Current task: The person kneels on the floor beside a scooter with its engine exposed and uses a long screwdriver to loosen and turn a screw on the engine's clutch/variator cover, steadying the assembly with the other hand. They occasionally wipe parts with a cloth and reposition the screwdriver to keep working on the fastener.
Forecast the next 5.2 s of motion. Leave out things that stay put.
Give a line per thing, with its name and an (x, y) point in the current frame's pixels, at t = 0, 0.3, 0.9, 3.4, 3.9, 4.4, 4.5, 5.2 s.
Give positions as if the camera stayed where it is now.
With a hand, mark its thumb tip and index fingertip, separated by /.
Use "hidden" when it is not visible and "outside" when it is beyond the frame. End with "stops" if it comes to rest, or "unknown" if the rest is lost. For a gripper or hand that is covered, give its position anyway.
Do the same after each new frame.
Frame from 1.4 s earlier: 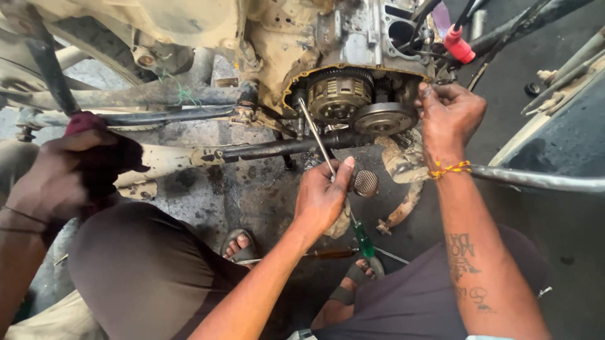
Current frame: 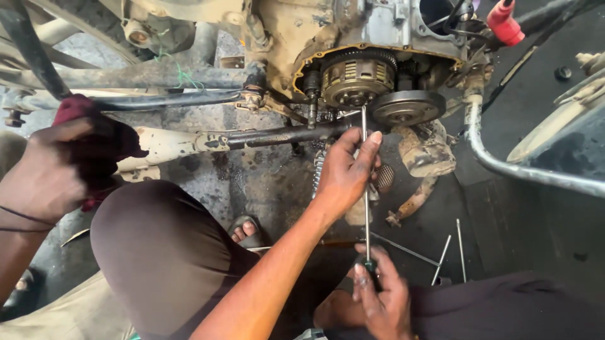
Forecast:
long green-handled screwdriver: (367, 200) (364, 200) (359, 200) (357, 201) (361, 200) (355, 200) (354, 201) (345, 208)
dirty beige cloth: (360, 206) (363, 198) (363, 201) (361, 191) (363, 198) (358, 197) (357, 198) (364, 192)
left hand: (379, 136)/(379, 149) (372, 129)/(378, 127) (366, 126)/(372, 130) (379, 123)/(379, 135) (380, 128)/(379, 139) (375, 129)/(377, 140) (374, 129)/(377, 140) (360, 119)/(369, 124)
right hand: (357, 271)/(360, 248) (361, 268)/(375, 247) (356, 265)/(368, 245) unknown

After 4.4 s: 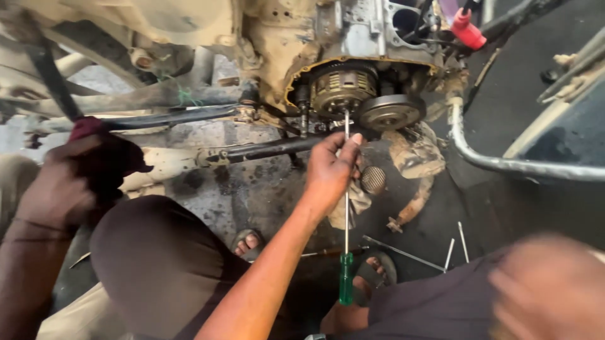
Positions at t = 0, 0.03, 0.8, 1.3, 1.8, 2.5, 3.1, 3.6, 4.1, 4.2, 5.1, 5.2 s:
dirty beige cloth: (350, 204) (349, 206) (355, 199) (354, 200) (355, 194) (359, 194) (358, 192) (360, 193) (359, 192) (359, 193) stops
left hand: (361, 138)/(365, 149) (360, 138)/(365, 149) (346, 130)/(356, 134) (357, 136)/(364, 143) (363, 143)/(360, 132) (358, 144)/(345, 117) (359, 144)/(344, 115) (359, 144)/(343, 116) (358, 144)/(342, 116) (357, 143)/(342, 115) (358, 145)/(352, 120) (357, 144)/(353, 121)

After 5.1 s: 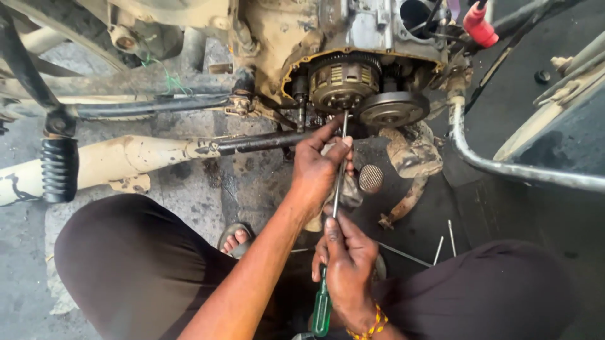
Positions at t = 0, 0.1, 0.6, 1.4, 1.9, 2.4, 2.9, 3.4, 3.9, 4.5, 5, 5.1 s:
long green-handled screwdriver: (335, 217) (337, 208) (341, 206) (337, 206) (330, 214) (330, 207) (337, 201) stops
dirty beige cloth: (347, 194) (347, 193) (330, 202) (345, 189) (345, 208) (340, 205) (344, 201) stops
left hand: (349, 140)/(344, 114) (348, 139)/(345, 115) (349, 137)/(343, 111) (349, 142)/(344, 116) (352, 143)/(360, 128) (350, 141)/(359, 127) (355, 140)/(363, 127) (354, 140)/(362, 130) (356, 141)/(365, 133) stops
right hand: (331, 219)/(321, 208) (333, 216)/(323, 206) (335, 203)/(326, 204) (329, 210)/(320, 215) (392, 163)/(415, 149) (377, 129)/(424, 100) (373, 126)/(420, 98) (378, 125)/(420, 82) (381, 124)/(414, 78) (377, 127)/(414, 77) (376, 122)/(411, 82) (376, 123)/(411, 81)

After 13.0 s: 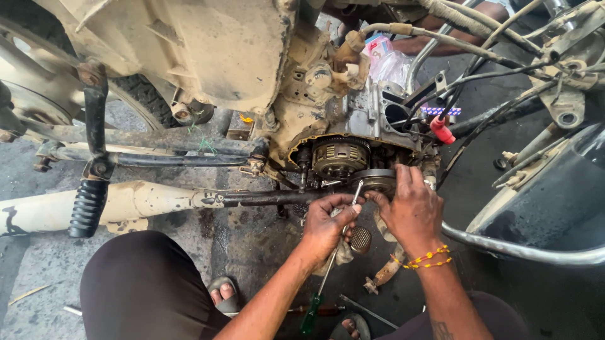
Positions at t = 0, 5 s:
left hand: (358, 210)/(362, 205) (355, 202)/(354, 194)

